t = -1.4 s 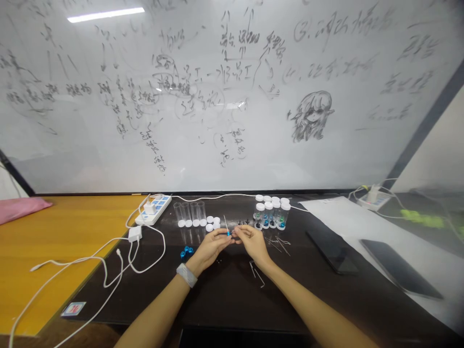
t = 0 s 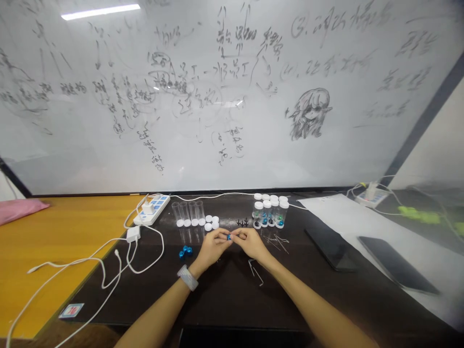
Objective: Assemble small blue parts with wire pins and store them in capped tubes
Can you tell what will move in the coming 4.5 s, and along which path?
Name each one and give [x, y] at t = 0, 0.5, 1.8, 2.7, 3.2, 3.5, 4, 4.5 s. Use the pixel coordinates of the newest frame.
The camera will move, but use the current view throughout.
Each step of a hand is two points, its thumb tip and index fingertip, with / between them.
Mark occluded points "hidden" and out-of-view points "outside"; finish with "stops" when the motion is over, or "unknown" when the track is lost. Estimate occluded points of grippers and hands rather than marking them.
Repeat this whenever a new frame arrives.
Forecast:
right hand: [231, 235]/[230, 237] [232, 234]/[229, 236] [244, 219]/[238, 222] [235, 227]/[233, 225] [235, 233]/[235, 237] [237, 233]/[236, 237] [236, 235]/[232, 236] [235, 236]/[233, 240]

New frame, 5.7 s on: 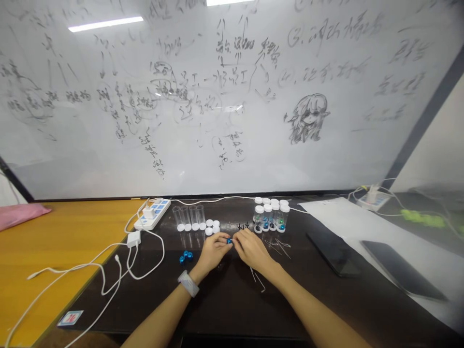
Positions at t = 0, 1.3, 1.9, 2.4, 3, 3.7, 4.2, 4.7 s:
small black part: [239, 226] [239, 226] [239, 226] [234, 228] [228, 230] [230, 233] stops
left hand: [233, 244]/[230, 238] [229, 246]/[230, 239] [227, 237]/[223, 235] [227, 237]/[224, 235] [225, 236]/[222, 234] [224, 235]/[222, 232] [228, 239]/[226, 233] [228, 238]/[227, 232]
right hand: [236, 240]/[235, 243] [234, 235]/[236, 233] [241, 248]/[243, 247] [242, 226]/[237, 225] [228, 226]/[229, 229] [233, 232]/[230, 230] [233, 232]/[235, 233] [235, 234]/[237, 236]

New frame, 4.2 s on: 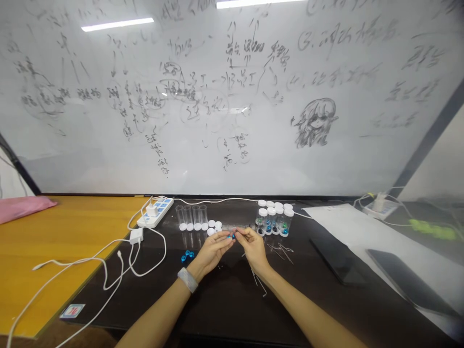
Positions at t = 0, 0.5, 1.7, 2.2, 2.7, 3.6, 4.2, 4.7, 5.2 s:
right hand: [236, 233]/[238, 234] [238, 235]/[240, 238] [236, 235]/[236, 233] [236, 234]/[233, 245] [238, 235]/[236, 247] [236, 238]/[234, 242] [237, 238]/[235, 240] stops

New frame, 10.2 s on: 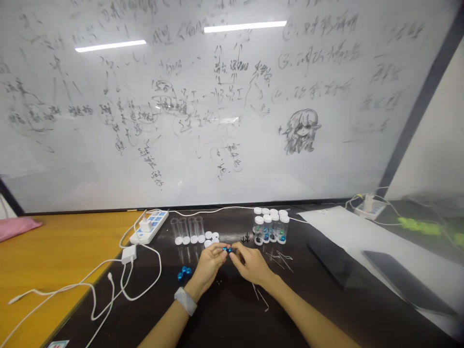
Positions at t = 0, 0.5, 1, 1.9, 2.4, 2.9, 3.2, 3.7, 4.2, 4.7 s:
blue bead part with wire pin: [228, 249] [227, 250] [230, 260] [235, 252] [238, 246] [238, 243] [232, 245] [228, 246] [222, 248] [220, 250]
clear plastic tube: [200, 229] [200, 229] [200, 229] [207, 233] [221, 247] [226, 248] [225, 247] stops
left hand: [229, 252]/[228, 246] [230, 252]/[229, 246] [232, 258]/[232, 248] [210, 224]/[209, 226] [229, 249]/[227, 242] [231, 255]/[228, 243] [229, 254]/[227, 241] stops
right hand: [233, 255]/[232, 254] [231, 251]/[230, 255] [234, 246]/[231, 249] [238, 241]/[238, 244] [244, 237]/[246, 227] [247, 234]/[249, 224] [242, 237]/[240, 235] [241, 239]/[236, 238] [236, 245]/[232, 245] [236, 247]/[231, 246]

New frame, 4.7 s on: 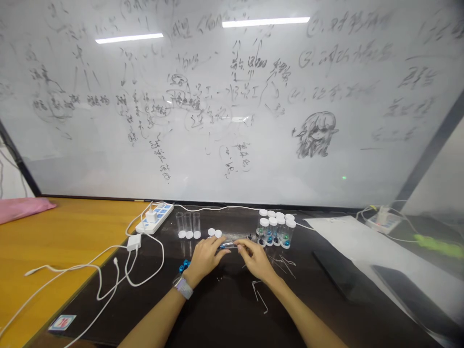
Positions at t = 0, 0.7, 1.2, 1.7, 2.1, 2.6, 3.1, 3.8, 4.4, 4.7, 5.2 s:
clear plastic tube: [225, 245] [229, 240] [229, 246] [230, 246] [230, 249] [230, 248] [206, 229] [225, 239] [227, 241] [227, 242] [234, 243]
white tube cap: hidden hidden hidden hidden hidden hidden [218, 241] [236, 240] [235, 242] [236, 242] [244, 233]
left hand: [228, 251]/[227, 238] [226, 249]/[227, 232] [225, 254]/[228, 238] [225, 257]/[229, 242] [232, 262]/[233, 246] [234, 261]/[232, 244] [211, 233]/[207, 226] [219, 245]/[225, 235] [220, 247]/[227, 236] [221, 248]/[229, 238] [234, 254]/[232, 235]
right hand: [239, 245]/[233, 244] [243, 248]/[238, 237] [246, 254]/[243, 258] [243, 241]/[241, 244] [240, 244]/[240, 239] [244, 241]/[240, 235] [221, 249]/[217, 241] [236, 246]/[235, 236] [234, 246]/[235, 240] [234, 245]/[235, 242] [239, 237]/[243, 227]

